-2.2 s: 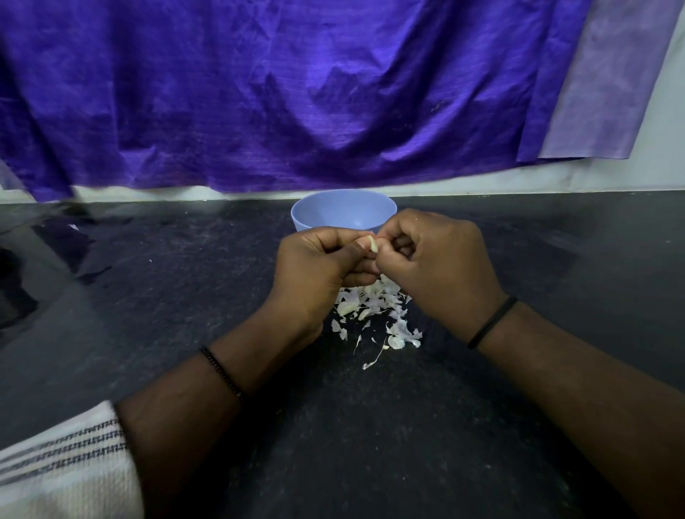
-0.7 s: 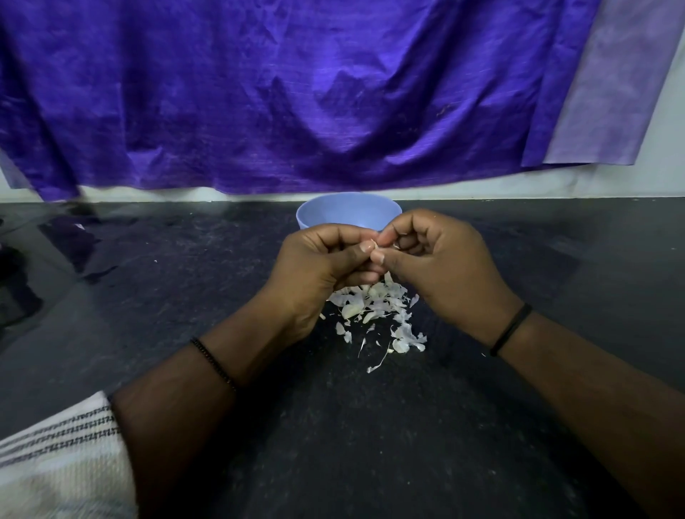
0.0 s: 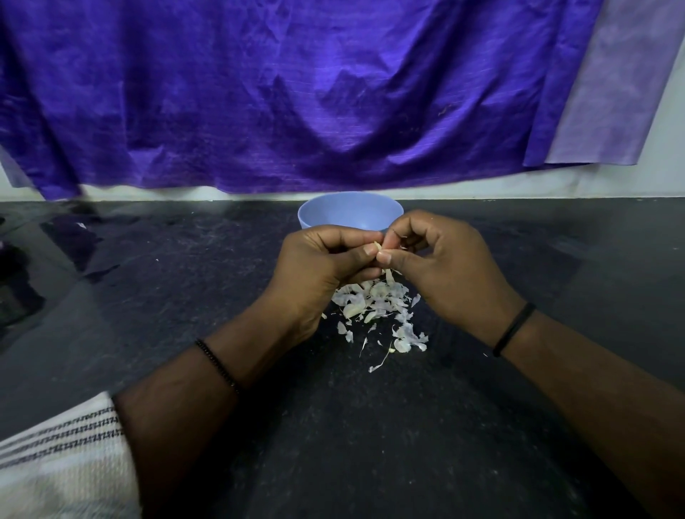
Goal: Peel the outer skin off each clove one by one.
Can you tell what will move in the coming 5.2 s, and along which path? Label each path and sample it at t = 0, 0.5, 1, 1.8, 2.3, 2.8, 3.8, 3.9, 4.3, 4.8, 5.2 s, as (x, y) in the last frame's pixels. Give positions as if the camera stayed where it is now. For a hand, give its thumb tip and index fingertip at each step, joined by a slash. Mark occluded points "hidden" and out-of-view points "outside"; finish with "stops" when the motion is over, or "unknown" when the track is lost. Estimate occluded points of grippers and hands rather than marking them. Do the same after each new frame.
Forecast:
slender pale garlic clove: (378, 247) (380, 248) (380, 245) (379, 239) (382, 234) (378, 241) (383, 242) (384, 241) (382, 240) stops
left hand: (374, 252)/(380, 240) (373, 252)/(379, 243) (372, 249)/(376, 243) (372, 248)/(370, 239) (373, 240)/(374, 228) (373, 244)/(376, 225) (370, 240)/(375, 229) (371, 240)/(376, 231) (378, 241)/(380, 237) (369, 244)/(379, 239) (375, 246)/(381, 247)
right hand: (376, 256)/(385, 252) (379, 258)/(384, 251) (380, 252)/(388, 247) (382, 249)/(379, 235) (389, 241)/(379, 229) (382, 248)/(375, 236) (383, 252)/(371, 238) (383, 251)/(371, 239) (384, 243)/(374, 243) (384, 239)/(384, 236) (387, 239)/(387, 243)

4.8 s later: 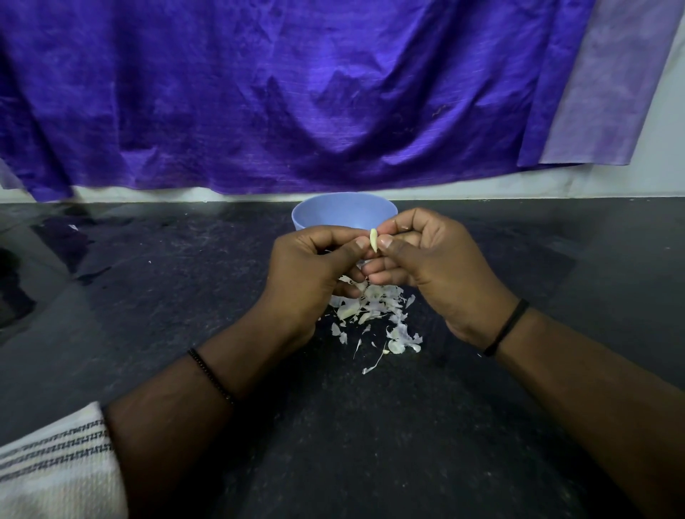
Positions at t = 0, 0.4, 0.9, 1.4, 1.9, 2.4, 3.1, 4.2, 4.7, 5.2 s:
slender pale garlic clove: (374, 240) (372, 240) (381, 240) (372, 238) (372, 250) (370, 252) (374, 252) (374, 255) (376, 260) (380, 253)
left hand: (363, 245)/(373, 240) (368, 246)/(374, 248) (379, 249)/(381, 258) (366, 238)/(375, 250) (364, 255)/(370, 259) (364, 257)/(368, 260) (365, 254)/(370, 258) (366, 258)/(370, 263) (368, 257)/(372, 263) (373, 255)/(379, 258)
right hand: (378, 240)/(378, 236) (381, 239)/(380, 244) (384, 251)/(392, 256) (385, 234)/(375, 236) (378, 246)/(378, 250) (376, 245)/(376, 253) (386, 245)/(376, 248) (375, 253)/(377, 259) (373, 254)/(377, 256) (386, 249)/(382, 248)

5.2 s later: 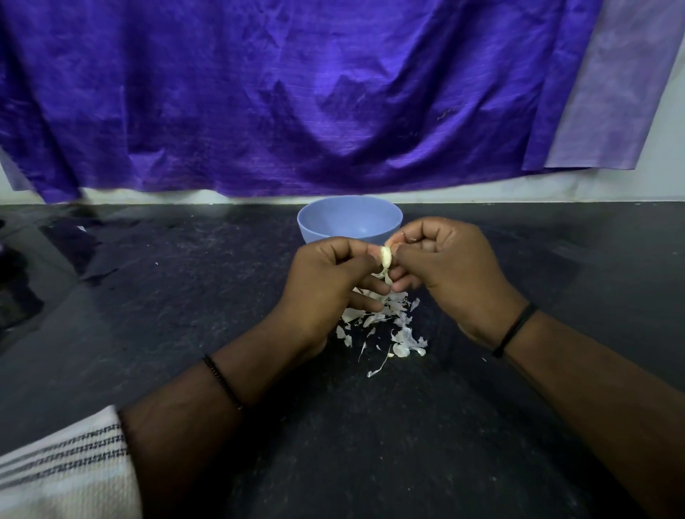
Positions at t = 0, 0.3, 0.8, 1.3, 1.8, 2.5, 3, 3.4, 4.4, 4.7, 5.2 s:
slender pale garlic clove: (385, 257) (386, 256) (374, 248) (383, 252) (374, 261) (368, 253) (376, 250) (379, 252) (376, 255) (379, 262) (382, 266)
left hand: (378, 258)/(384, 262) (385, 268)/(384, 262) (376, 257)/(376, 256) (369, 256)/(371, 254) (369, 254)/(374, 256) (363, 250)/(371, 245) (370, 256)/(376, 246) (377, 261)/(381, 249) (372, 257)/(377, 245) (372, 265)/(380, 254) (375, 267)/(381, 258)
right hand: (391, 253)/(387, 251) (394, 251)/(388, 251) (381, 249)/(378, 246) (393, 249)/(389, 254) (383, 253)/(383, 256) (382, 253)/(382, 254) (383, 258)/(381, 252) (384, 251)/(382, 254) (384, 254)/(380, 255) (386, 263)/(385, 265) (383, 264)/(390, 268)

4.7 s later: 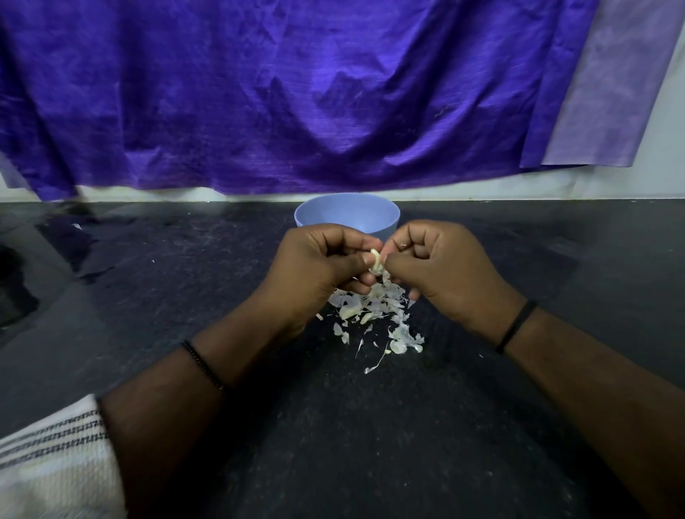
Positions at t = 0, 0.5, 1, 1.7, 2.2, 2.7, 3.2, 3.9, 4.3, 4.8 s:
slender pale garlic clove: (377, 259) (380, 262) (384, 263) (362, 247) (369, 244) (378, 241) hidden hidden hidden hidden
left hand: (369, 262)/(378, 251) (372, 264)/(378, 255) (380, 258)/(383, 252) (357, 249)/(360, 237) (357, 244)/(362, 245) (329, 236)/(326, 260) (337, 241)/(331, 266) (338, 253)/(333, 271) (338, 247)/(340, 257) (363, 258)/(366, 262)
right hand: (384, 259)/(382, 262) (380, 260)/(388, 264) (381, 253)/(382, 259) (389, 263)/(397, 268) (371, 261)/(376, 242) (383, 240)/(385, 242) (366, 199)/(360, 208) (352, 271)/(367, 281) (352, 276)/(351, 276) (373, 264)/(373, 259)

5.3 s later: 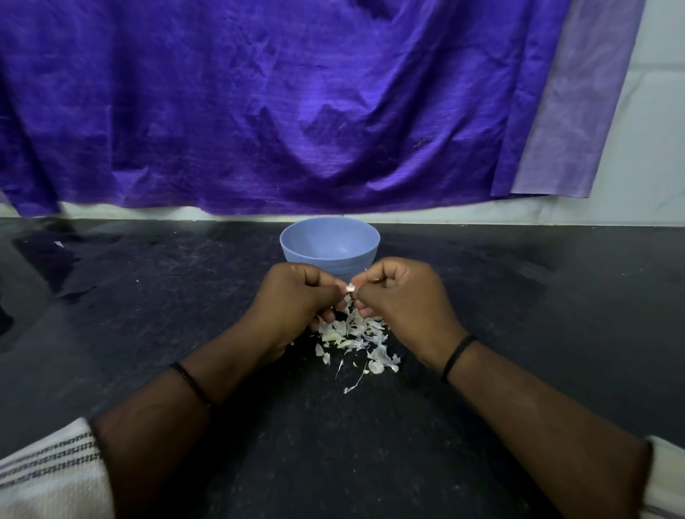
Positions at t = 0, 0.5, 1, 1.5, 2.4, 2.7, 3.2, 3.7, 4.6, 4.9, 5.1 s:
left hand: (339, 291)/(342, 294) (342, 291)/(346, 299) (343, 289)/(350, 289) (350, 287)/(346, 294) (338, 286)/(344, 302) (343, 279)/(343, 304) (352, 281)/(357, 288) (342, 275)/(348, 285) (348, 279)/(350, 285) (347, 283)/(350, 289) (347, 285)/(350, 289)
right hand: (358, 290)/(355, 286) (359, 294)/(357, 289) (360, 290)/(355, 284) (362, 290)/(361, 290) (348, 293)/(370, 316) (345, 292)/(358, 308) (361, 286)/(368, 304) (366, 288)/(372, 303) (360, 281)/(360, 288) (360, 287)/(361, 294) (359, 291)/(360, 296)

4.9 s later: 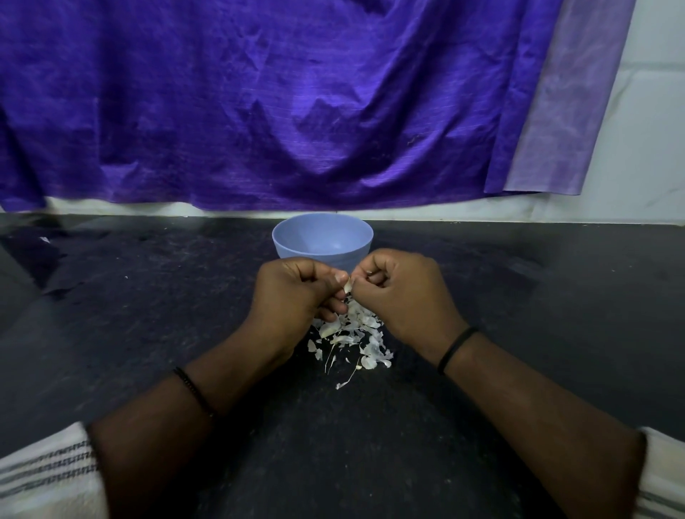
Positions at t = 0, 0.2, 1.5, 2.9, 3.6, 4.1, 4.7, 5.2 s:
small white garlic clove: (348, 286) (346, 288) (347, 273) (353, 266) (349, 283) (345, 280) (347, 269) (343, 273)
right hand: (353, 282)/(354, 289) (352, 286)/(353, 291) (352, 274)/(357, 260) (355, 267)/(354, 265) (350, 279)/(355, 283) (350, 276)/(352, 279) (353, 272)/(350, 271) (349, 278)/(342, 269)

